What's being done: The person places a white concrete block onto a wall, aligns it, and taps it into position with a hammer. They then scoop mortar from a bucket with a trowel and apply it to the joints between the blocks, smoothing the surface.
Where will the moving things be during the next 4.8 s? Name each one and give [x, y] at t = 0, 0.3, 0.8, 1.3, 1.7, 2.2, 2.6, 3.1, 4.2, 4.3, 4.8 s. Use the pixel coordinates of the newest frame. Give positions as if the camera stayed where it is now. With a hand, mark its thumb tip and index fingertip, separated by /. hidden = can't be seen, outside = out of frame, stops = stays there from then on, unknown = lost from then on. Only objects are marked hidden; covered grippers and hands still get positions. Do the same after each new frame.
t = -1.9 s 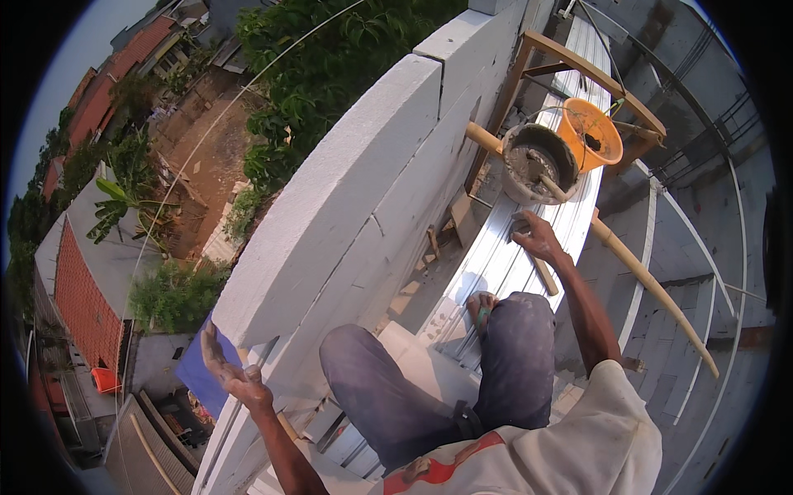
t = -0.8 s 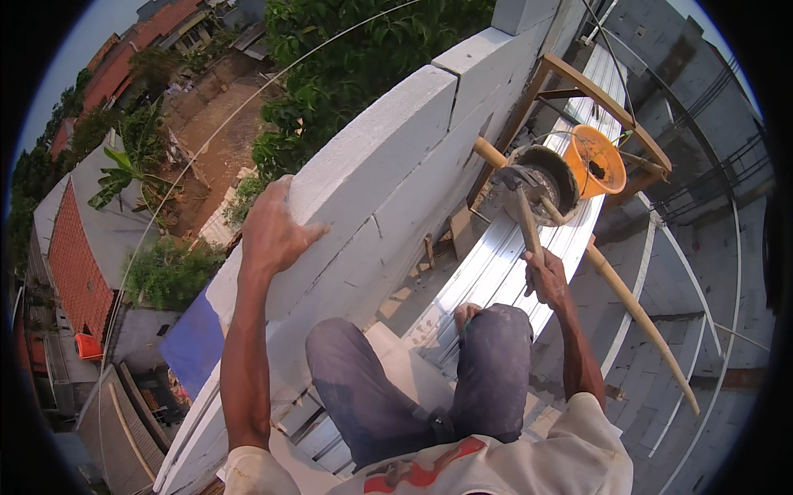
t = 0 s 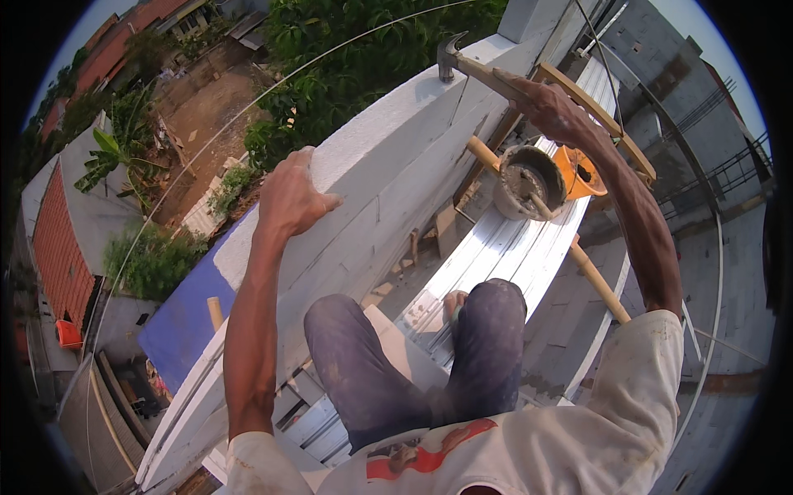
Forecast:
white concrete block: [341, 173] [331, 170] [292, 223] [306, 227] [312, 219] [320, 197] [336, 181] [340, 176] [356, 173] [356, 176] [359, 167]
claw hammer with wooden handle: [489, 77] [465, 78] [172, 338] [202, 333] [190, 343] [216, 226] [419, 123] [465, 100] [485, 122] [472, 126] [455, 144]
left hand: [337, 200]/[305, 149] [334, 197]/[305, 152] [340, 159]/[330, 146] [355, 150]/[345, 137] [368, 145]/[360, 131] [346, 160]/[339, 146] [340, 180]/[314, 149] [343, 190]/[310, 151] [363, 209]/[327, 172] stops
right hand: [514, 101]/[504, 73] [512, 110]/[498, 82] [272, 250]/[219, 254] [230, 274]/[226, 278] [225, 277]/[202, 302] [336, 228]/[296, 196] [476, 161]/[465, 119] [495, 144]/[500, 106] [493, 162]/[497, 162] [484, 161]/[489, 158] [468, 171]/[473, 161]

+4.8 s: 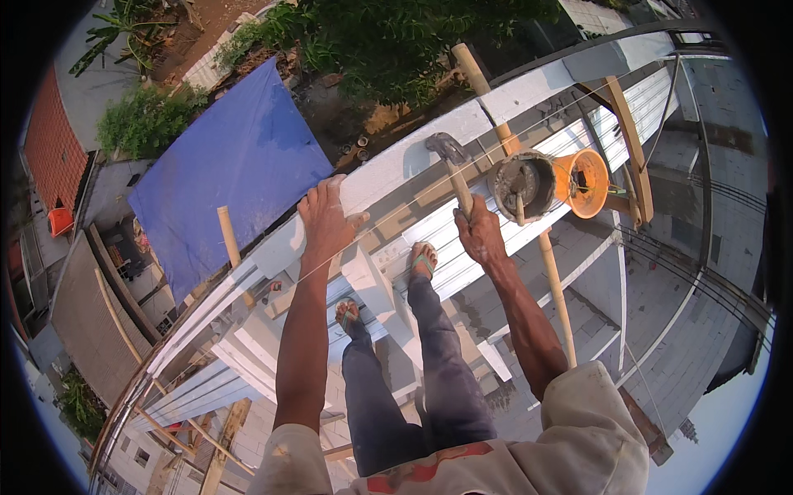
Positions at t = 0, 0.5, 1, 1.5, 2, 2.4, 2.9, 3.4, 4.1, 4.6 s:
white concrete block: [372, 183] [383, 167] stops
claw hammer with wooden handle: [458, 182] [447, 270] [445, 249] stops
mortar trowel: [519, 205] [519, 205] [519, 205] [517, 198] [523, 210] [562, 116] [521, 147] [483, 152] [513, 192] [510, 203]
left hand: [363, 217]/[341, 176] [361, 333]/[345, 300] [368, 368]/[354, 358] [381, 359]/[369, 351] [374, 360]/[364, 353] [378, 350]/[367, 347] [374, 353]/[364, 352] [366, 352]/[359, 348] [365, 354]/[358, 349] [373, 358]/[366, 353]
right hand: [457, 214]/[467, 201] [443, 289]/[448, 289] [437, 273]/[448, 262] [508, 203]/[514, 198] [510, 226]/[509, 233] [535, 143]/[542, 139] [519, 180]/[529, 167] [489, 191]/[497, 169] [508, 203]/[515, 203] [500, 213]/[500, 224]

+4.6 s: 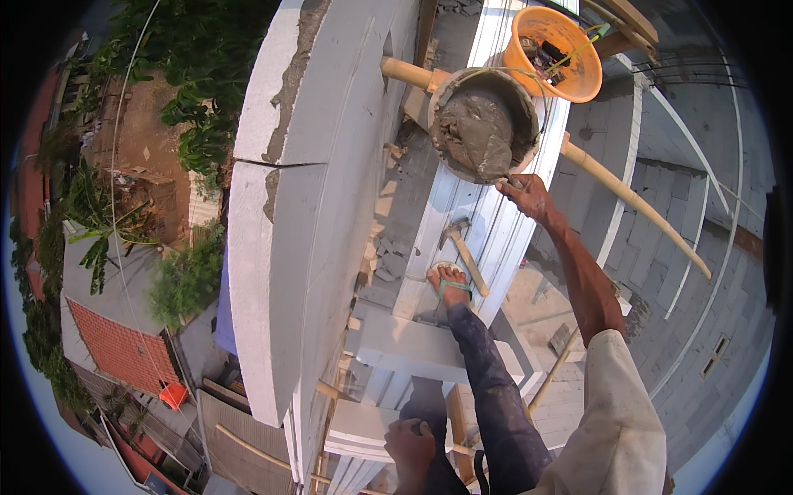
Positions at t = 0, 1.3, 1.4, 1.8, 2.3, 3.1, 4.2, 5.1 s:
mortar trowel: [496, 167] [324, 241] [335, 304] [487, 191] [493, 153] [326, 268] [388, 263] [499, 158]
right hand: [496, 186]/[506, 197] [369, 274]/[338, 250] [385, 312]/[348, 294] [491, 241]/[504, 238] [496, 163]/[504, 171] [378, 297]/[337, 277] [428, 322]/[431, 304] [517, 194]/[517, 199]

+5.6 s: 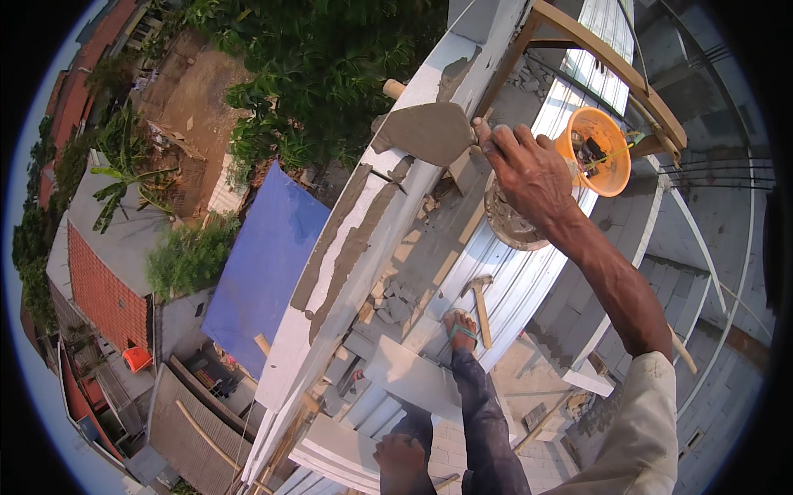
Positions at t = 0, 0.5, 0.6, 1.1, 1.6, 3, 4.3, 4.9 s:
white concrete block: [424, 381] [424, 381] [424, 381] [424, 381] [424, 381] [424, 381] [424, 381] [482, 432]
mortar trowel: [431, 134] [400, 182] [424, 209] [535, 204] [532, 219] [578, 58] [531, 239] [531, 239]
left hand: [415, 442]/[407, 439] [414, 442]/[405, 440] [411, 442]/[403, 439] [407, 444]/[400, 439] [413, 439]/[406, 438] [410, 438]/[403, 436] [374, 436]/[370, 431] [372, 446]/[359, 426]
right hand: [505, 155]/[490, 125] [481, 203]/[471, 183] [497, 241]/[491, 218] [537, 225]/[544, 225] [535, 246]/[540, 244] [614, 110]/[619, 102] [461, 446]/[474, 435] [478, 476]/[493, 458]

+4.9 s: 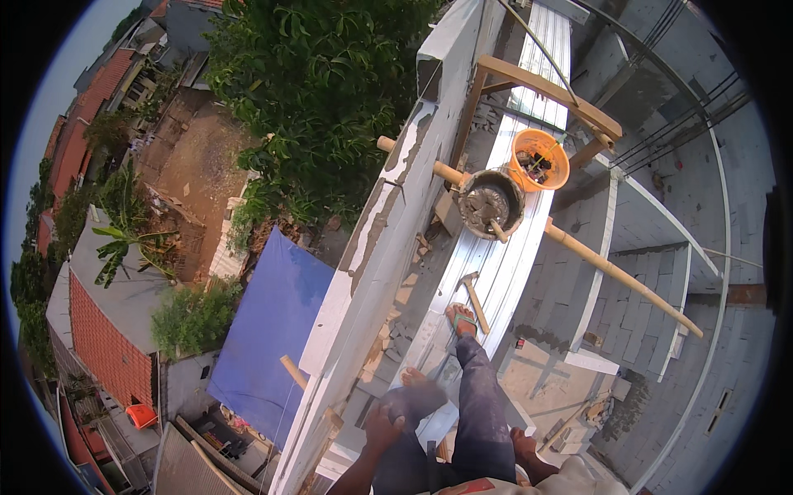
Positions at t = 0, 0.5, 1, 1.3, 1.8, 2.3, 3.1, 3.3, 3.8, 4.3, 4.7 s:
white concrete block: [499, 386] [563, 408] [582, 317] [562, 270] [343, 161] [378, 176] [392, 163] [391, 165] [392, 162] [387, 174] [385, 176]
left hand: [403, 418]/[389, 403] [402, 437]/[399, 424] [425, 375]/[403, 345] [463, 349]/[434, 261] [301, 320]/[242, 273] [342, 281]/[303, 251] [367, 265]/[329, 238] [369, 266]/[329, 239] [369, 267]/[327, 238] [366, 280]/[325, 240] [347, 295]/[318, 261]
right hand: [506, 449]/[516, 429] [574, 432]/[582, 398] [603, 348]/[603, 308] [612, 279]/[574, 236] [368, 129]/[299, 145] [393, 168]/[348, 174] [399, 168]/[365, 167] [398, 167]/[365, 168] [395, 166]/[364, 168] [410, 163]/[367, 165] [408, 154]/[368, 158]

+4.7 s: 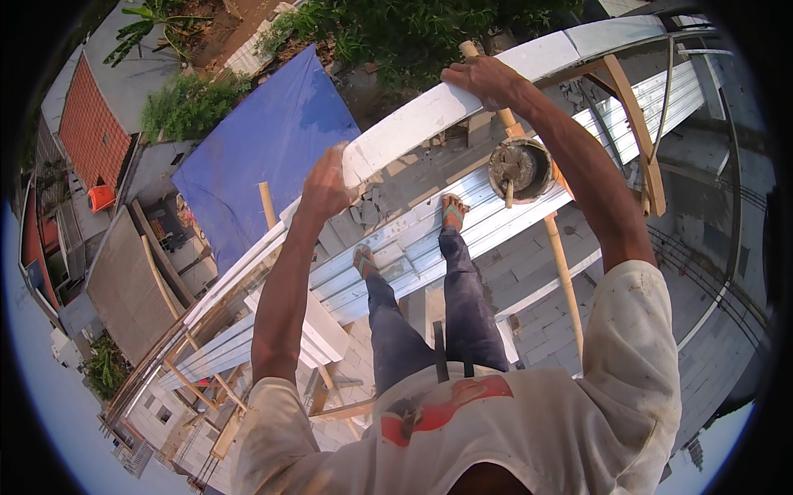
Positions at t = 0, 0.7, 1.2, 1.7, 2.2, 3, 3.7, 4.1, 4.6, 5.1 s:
white concrete block: [452, 101] [452, 103] [452, 100] [459, 97] [469, 86] stops
claw hammer with wooden handle: hidden hidden hidden hidden hidden [446, 222] [460, 228] [571, 96] [585, 70] [575, 77]
left hand: [355, 184]/[345, 142] [350, 178]/[343, 140] [366, 183]/[348, 139] [387, 147]/[376, 116] [456, 103]/[466, 72] [481, 78]/[494, 29] [478, 86]/[499, 43] [484, 95]/[503, 52] [490, 98]/[510, 55] [491, 96]/[511, 55]
right hand: [485, 94]/[448, 74] [486, 99]/[447, 74] [490, 113]/[449, 67] [472, 310]/[482, 300] [441, 368]/[438, 369] [436, 236]/[450, 234] [454, 236]/[452, 236] [562, 121]/[565, 126] [580, 88]/[587, 98] [567, 99]/[577, 109]

